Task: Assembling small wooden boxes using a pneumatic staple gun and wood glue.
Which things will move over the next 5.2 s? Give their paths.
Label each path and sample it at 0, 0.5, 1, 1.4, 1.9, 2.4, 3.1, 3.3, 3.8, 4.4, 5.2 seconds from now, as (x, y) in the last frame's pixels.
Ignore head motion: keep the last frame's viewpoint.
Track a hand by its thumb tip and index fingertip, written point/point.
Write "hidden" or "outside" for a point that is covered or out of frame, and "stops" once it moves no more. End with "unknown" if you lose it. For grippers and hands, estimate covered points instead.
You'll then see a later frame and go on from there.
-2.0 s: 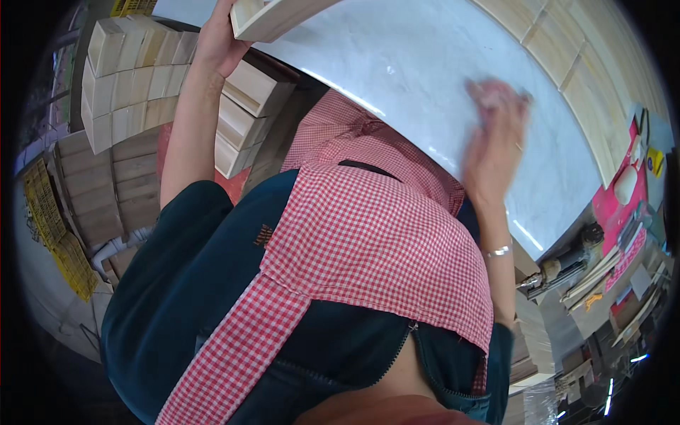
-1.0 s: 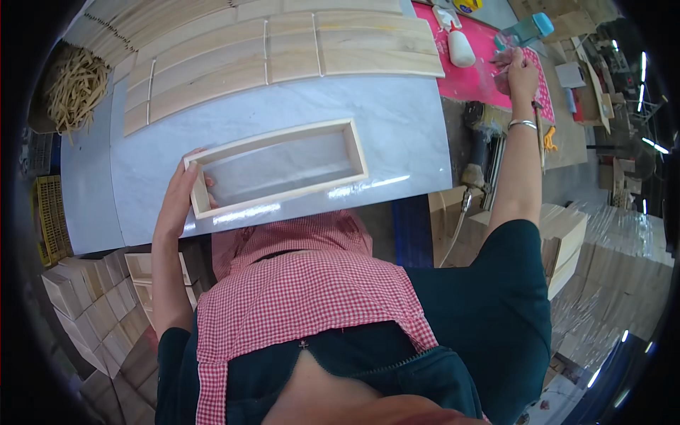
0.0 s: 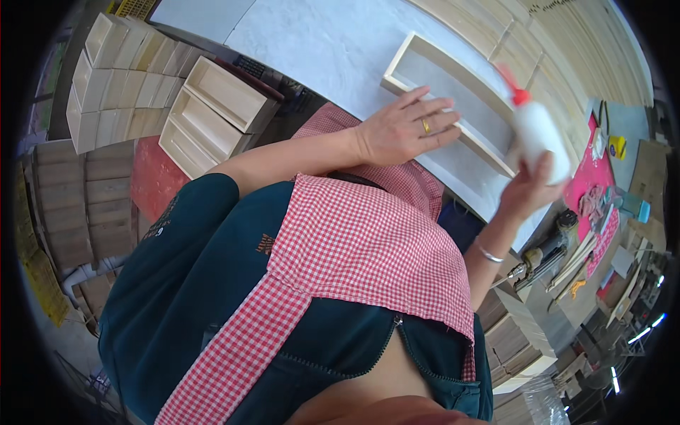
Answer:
white glue bottle with red nozzle: (539, 133) (454, 107) (464, 83) (477, 76) (525, 132) (554, 178) (548, 214) (541, 227) (450, 133) (496, 181) (539, 234)
left hand: (434, 135)/(455, 127) (425, 157)/(442, 142) (426, 161)/(443, 142) (425, 162)/(439, 143) (423, 163)/(437, 143) (420, 162)/(432, 141) (420, 160)/(434, 142) (419, 159)/(432, 140) (422, 161)/(431, 143) (423, 162)/(432, 143) (417, 160)/(426, 140)
right hand: (548, 149)/(559, 146) (460, 116)/(493, 100) (463, 92)/(500, 77) (474, 83)/(512, 74) (519, 135)/(552, 136) (550, 177)/(571, 184) (545, 212)/(567, 220) (538, 227)/(561, 232) (446, 140)/(488, 128) (491, 182)/(527, 183) (534, 235)/(554, 242)

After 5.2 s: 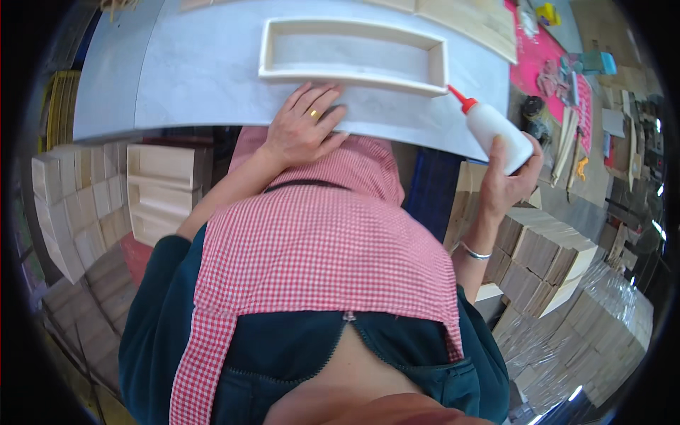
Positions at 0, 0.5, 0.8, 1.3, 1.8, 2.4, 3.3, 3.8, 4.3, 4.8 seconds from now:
rectangular wooden box frame: (355, 55) (355, 55) (355, 55) (355, 55) (355, 55) (355, 55) (334, 83) (349, 84) (352, 83) (354, 84)
white glue bottle with red nozzle: (496, 135) (550, 51) (537, 49) (538, 60) stops
thin wooden panel: hidden hidden (569, 275) (579, 261) (571, 272) (372, 50) (333, 53) (351, 52) stops
left hand: (342, 132)/(339, 109) (331, 140)/(330, 117) (307, 127)/(307, 119) (316, 116)/(316, 116) (266, 115)/(262, 125) (264, 91)/(256, 84) (273, 80)/(263, 72) (266, 81)/(257, 73) (261, 81)/(254, 75) (255, 84)/(248, 77)
right hand: (496, 138)/(522, 135) (539, 50)/(554, 67) (530, 49)/(537, 62) (599, 249)/(589, 267) (593, 250)/(584, 256) (438, 98)/(431, 34) (400, 74)/(379, 27) (435, 51)/(439, 25) (450, 99)/(450, 96) (445, 99)/(447, 100)

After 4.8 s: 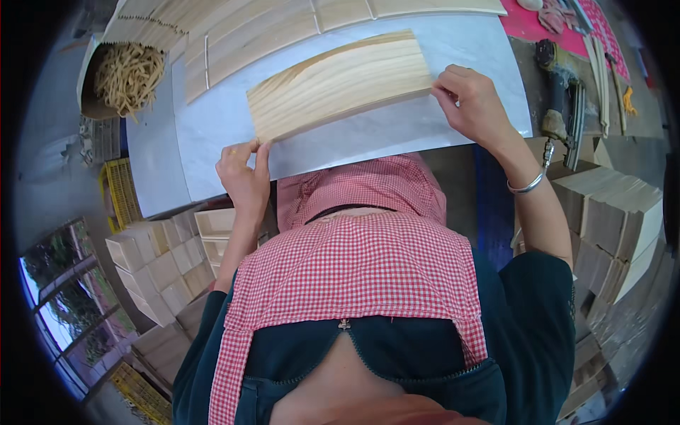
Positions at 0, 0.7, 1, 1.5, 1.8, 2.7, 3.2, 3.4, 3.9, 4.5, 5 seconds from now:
pneumatic staple gun: (559, 93) (559, 93) (559, 93) (559, 93) (559, 93) (559, 93) (559, 93) (559, 93) (562, 83) (519, 100) (504, 98)
left hand: (266, 146)/(259, 142) (399, 105)/(376, 79) (402, 105)/(380, 80) (402, 105)/(380, 83) (397, 103)/(375, 81) (398, 102)/(375, 82) (405, 103)/(382, 80) (402, 102)/(378, 81) (409, 94)/(385, 77) (421, 89)/(403, 56) (421, 89)/(403, 58)
right hand: (441, 89)/(443, 90) (413, 48)/(413, 42) (412, 47)/(413, 44) (414, 46)/(412, 40) (445, 89)/(441, 82) (438, 95)/(435, 85) (429, 104)/(430, 73) (439, 128)/(439, 102) (553, 89)/(573, 96) (513, 116)/(526, 121) (492, 122)/(504, 118)

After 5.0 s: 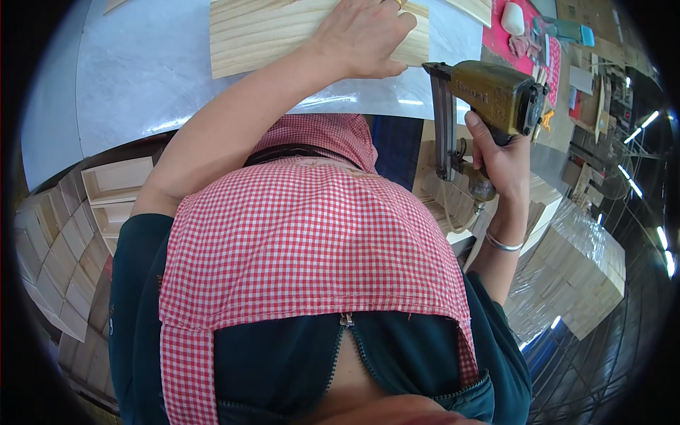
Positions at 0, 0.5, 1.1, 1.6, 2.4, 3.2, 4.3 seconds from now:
thin wooden panel: (313, 32) (315, 33) (314, 35) (314, 37) (311, 32) (350, 22) (361, 16)
pneumatic staple gun: (487, 106) (491, 85) (489, 77) (485, 35) (493, 76) (456, 92) (421, 86)
left hand: (405, 61)/(400, 26) (404, 61)/(401, 29) (404, 63)/(400, 29) (393, 57)/(394, 29) (251, 64)/(250, 19) (311, 59)/(304, 22) (295, 67)/(294, 24)
right hand: (468, 118)/(474, 117) (477, 93)/(480, 98) (476, 86)/(478, 93) (478, 47)/(481, 59) (485, 87)/(489, 93) (444, 106)/(451, 107) (418, 113)/(434, 102)

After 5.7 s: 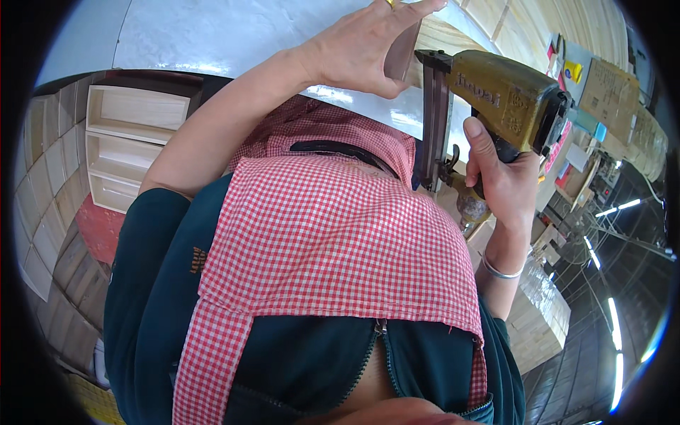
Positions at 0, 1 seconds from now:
thin wooden panel: (446, 42) (450, 78)
pneumatic staple gun: (489, 106) (517, 72)
left hand: (406, 84)/(442, 5) (361, 87)/(340, 31)
right hand: (465, 125)/(476, 116) (498, 81)/(503, 86)

